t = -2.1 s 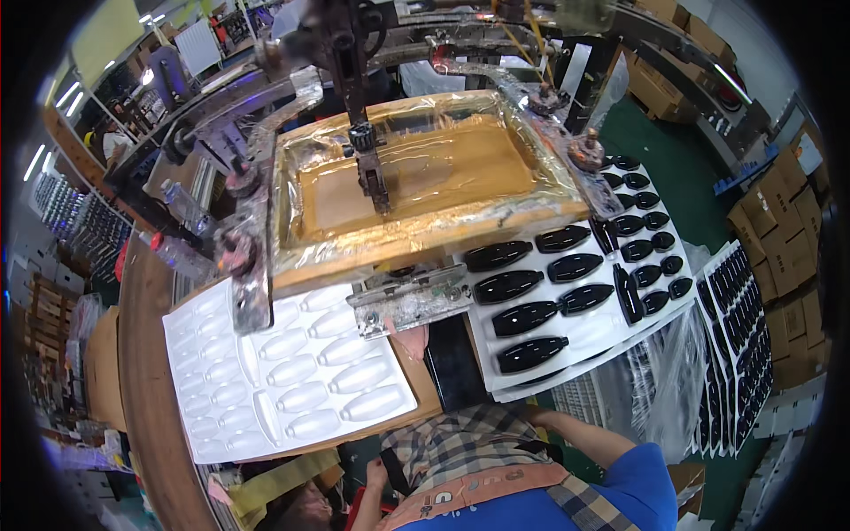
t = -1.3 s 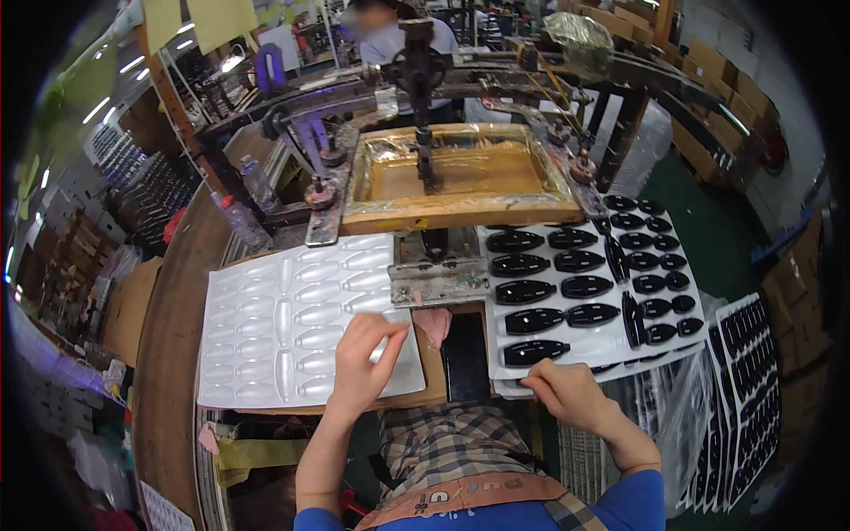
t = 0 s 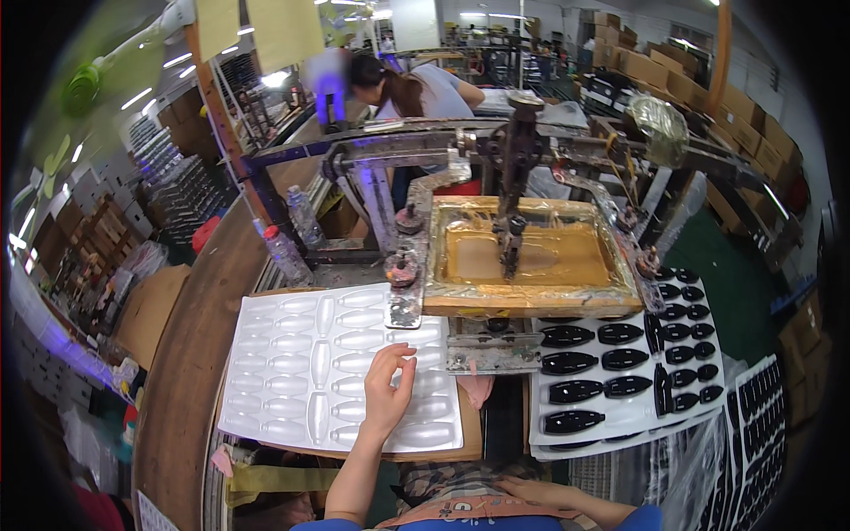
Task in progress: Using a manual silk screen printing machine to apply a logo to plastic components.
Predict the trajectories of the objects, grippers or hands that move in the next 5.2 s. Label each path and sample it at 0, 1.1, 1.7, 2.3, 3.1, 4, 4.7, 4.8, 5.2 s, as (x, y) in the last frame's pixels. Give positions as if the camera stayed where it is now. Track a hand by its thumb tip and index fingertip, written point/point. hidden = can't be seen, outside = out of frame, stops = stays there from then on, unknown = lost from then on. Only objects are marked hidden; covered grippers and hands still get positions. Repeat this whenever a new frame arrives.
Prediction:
glossy black plastic bottle: hidden hidden hidden hidden (394, 367) (455, 433) stops
left hand: (413, 363)/(411, 369) (404, 403)/(393, 382) (404, 407)/(395, 388) (458, 302)/(459, 287) (359, 339)/(356, 327) (393, 418)/(370, 400) (402, 425)/(384, 405) stops
right hand: (501, 493)/(498, 481) (510, 481)/(519, 474) (511, 489)/(494, 479) (573, 435)/(579, 408) (496, 340)/(501, 312) (491, 463)/(509, 409) (497, 449)/(511, 410) stops

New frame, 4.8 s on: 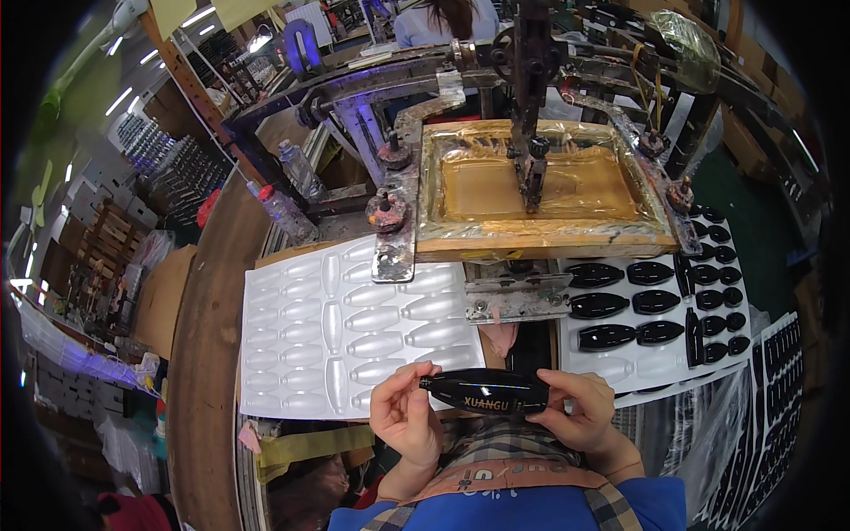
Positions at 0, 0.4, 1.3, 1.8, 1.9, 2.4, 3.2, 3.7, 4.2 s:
glossy black plastic bottle: (486, 392) (483, 390) hidden hidden hidden hidden (395, 240) stops
glossy black plastic bottle: (606, 337) (606, 337) (606, 337) (602, 334) (601, 336) (598, 271) hidden hidden hidden
glossy black plastic bottle: (599, 305) (599, 305) (599, 305) (599, 305) (599, 305) (599, 305) (599, 305) (611, 304) (601, 272)
left hand: (418, 390)/(403, 373) (414, 388)/(402, 375) (398, 233)/(389, 229) (397, 247)/(395, 245) (392, 253)/(392, 251) (422, 205)/(424, 201) (393, 250)/(394, 263) (410, 260)/(403, 253) (441, 204)/(434, 192)
right hand: (525, 414)/(539, 371) (522, 414)/(535, 371) (637, 354)/(634, 367) (612, 352)/(621, 324) (607, 357)/(614, 324) (598, 281)/(607, 247) (602, 272)/(601, 253) (609, 324)/(618, 290) (596, 273)/(604, 226)

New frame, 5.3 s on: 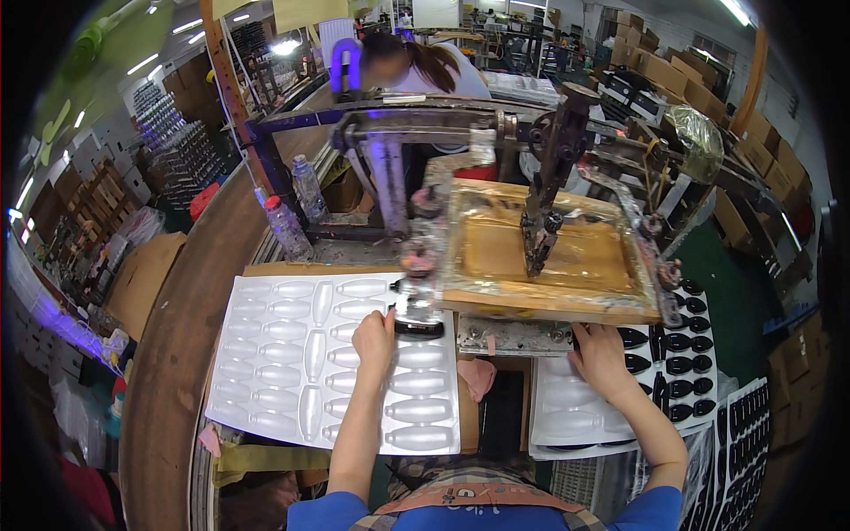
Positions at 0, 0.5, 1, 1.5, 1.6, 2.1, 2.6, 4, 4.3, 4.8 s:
glossy black plastic bottle: hidden hidden (407, 294) (417, 353) stops
glossy black plastic bottle: (580, 341) (618, 331) hidden hidden hidden hidden (404, 324) (418, 381) (418, 381) (420, 407)
glossy black plastic bottle: hidden hidden hidden hidden hidden (610, 327) hidden hidden (412, 401) hidden
left hand: (392, 313)/(382, 324) (436, 274)/(435, 258) (374, 286)/(379, 285) (387, 349)/(385, 349) (391, 351)/(387, 351) (439, 286)/(442, 271) (364, 309)/(367, 307) (411, 262)/(415, 256) (378, 380)/(379, 380) (390, 399)/(386, 410)
right hand: (574, 354)/(580, 322) (598, 349)/(610, 309) (512, 333)/(516, 306) (573, 326)/(572, 304) (577, 321)/(579, 297) (587, 339)/(595, 299) (523, 336)/(528, 310) (514, 332)/(524, 300) (572, 322)/(573, 306) (590, 310)/(588, 296)

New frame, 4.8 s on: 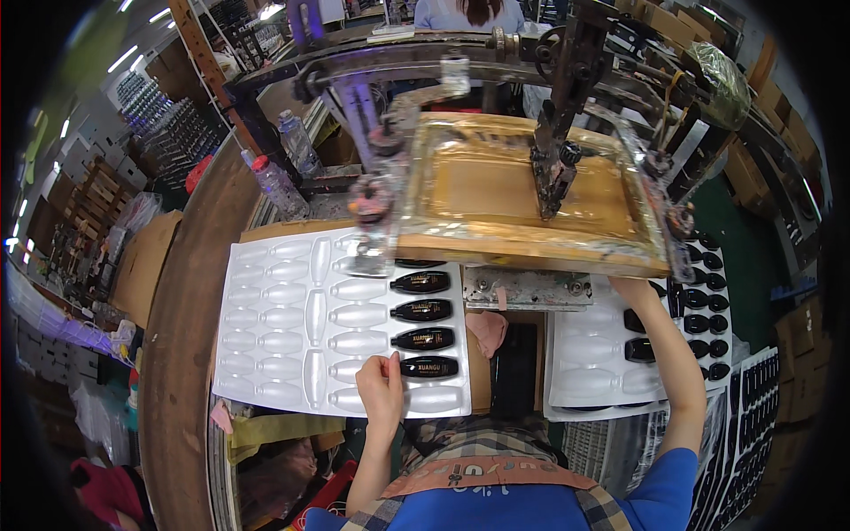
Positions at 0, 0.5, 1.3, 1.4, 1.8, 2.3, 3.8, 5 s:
glossy black plastic bottle: (428, 366) (424, 339) stops
glossy black plastic bottle: hidden hidden hidden (364, 220) (358, 236) hidden hidden (361, 240)
glossy black plastic bottle: (640, 350) (640, 350) (640, 350) (640, 350) (640, 350) (654, 346) hidden (359, 283)
glossy black plastic bottle: (634, 320) (634, 320) (634, 320) (634, 320) (634, 320) (634, 320) (656, 313) hidden
glossy black plastic bottle: (652, 290) (652, 290) (652, 290) (652, 290) (652, 290) (652, 290) (652, 290) (626, 282)
left hand: (395, 359)/(392, 371) (398, 331)/(392, 330) (399, 194)/(399, 187) (341, 205)/(345, 212) (330, 223)/(331, 237) (331, 236)/(323, 230) (354, 246)/(346, 233) (329, 275)/(331, 279)
right hand: (604, 258)/(602, 243) (589, 213)/(589, 195) (523, 281)/(526, 254) (525, 290)/(529, 262) (619, 342)/(625, 314) (650, 362)/(662, 330) (651, 332)/(666, 300) (622, 284)/(627, 262)

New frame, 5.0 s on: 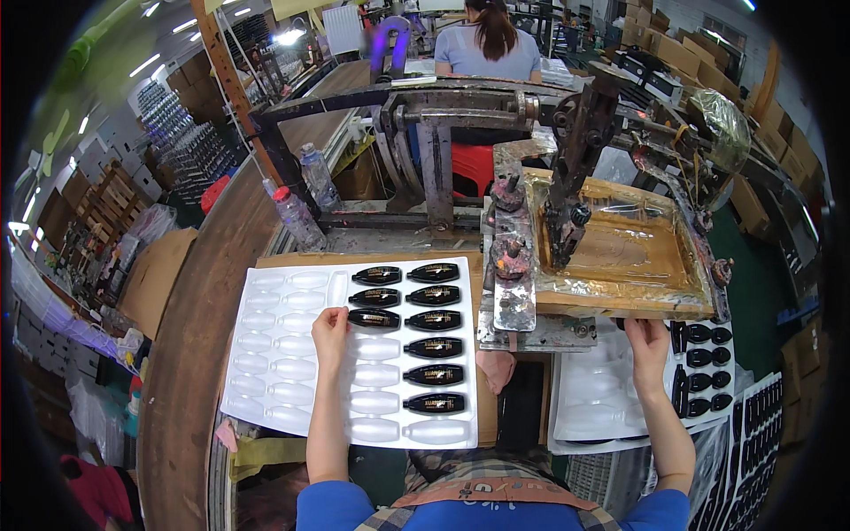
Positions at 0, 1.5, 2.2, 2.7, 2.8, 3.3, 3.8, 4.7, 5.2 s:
glossy black plastic bottle: (373, 319) (379, 336) stops
glossy black plastic bottle: hidden hidden hidden hidden hidden (425, 272) (371, 346) (380, 353) (380, 353)
glossy black plastic bottle: (630, 324) (624, 328) (634, 326) (650, 324) (647, 319) hidden hidden (419, 268) (372, 372)
left hand: (345, 309)/(346, 313) (508, 79)/(504, 99) (475, 424)/(490, 418) (447, 286)/(447, 270) (468, 276)/(467, 254) (397, 253)/(402, 248) (345, 336)/(344, 339) (401, 262)/(405, 253) (340, 371)/(341, 369)
right hand: (626, 325)/(631, 305) (591, 330)/(603, 285) (622, 332)/(627, 309) (643, 347)/(658, 320) (638, 342)/(651, 310) (536, 323)/(542, 296) (637, 313)/(641, 296) (538, 325)/(548, 290) (635, 300)/(637, 281)

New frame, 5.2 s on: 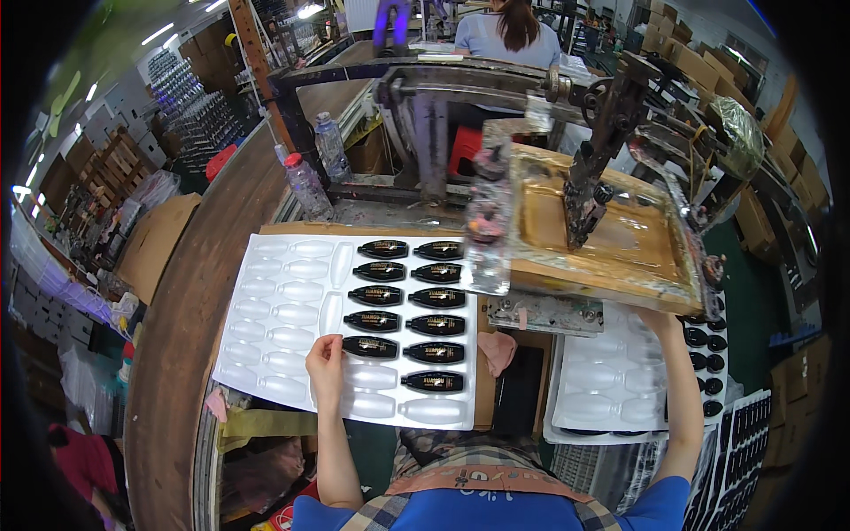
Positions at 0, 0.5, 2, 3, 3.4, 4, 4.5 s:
glossy black plastic bottle: hidden (643, 278) hidden (362, 377) (358, 379) (394, 378) (394, 378)
glossy black plastic bottle: hidden hidden (658, 243) hidden hidden hidden (436, 243)
left hand: (337, 343)/(338, 341) (466, 252)/(464, 243) (420, 350)/(408, 349) (328, 376)/(327, 367) (327, 381)/(327, 373) (468, 266)/(469, 257) (429, 235)/(433, 228)
right hand: (634, 297)/(637, 279) (629, 302)/(642, 268) (638, 272)/(650, 255) (630, 297)/(631, 285) (655, 292)/(663, 271) (659, 278)/(664, 257) (543, 303)/(551, 277)

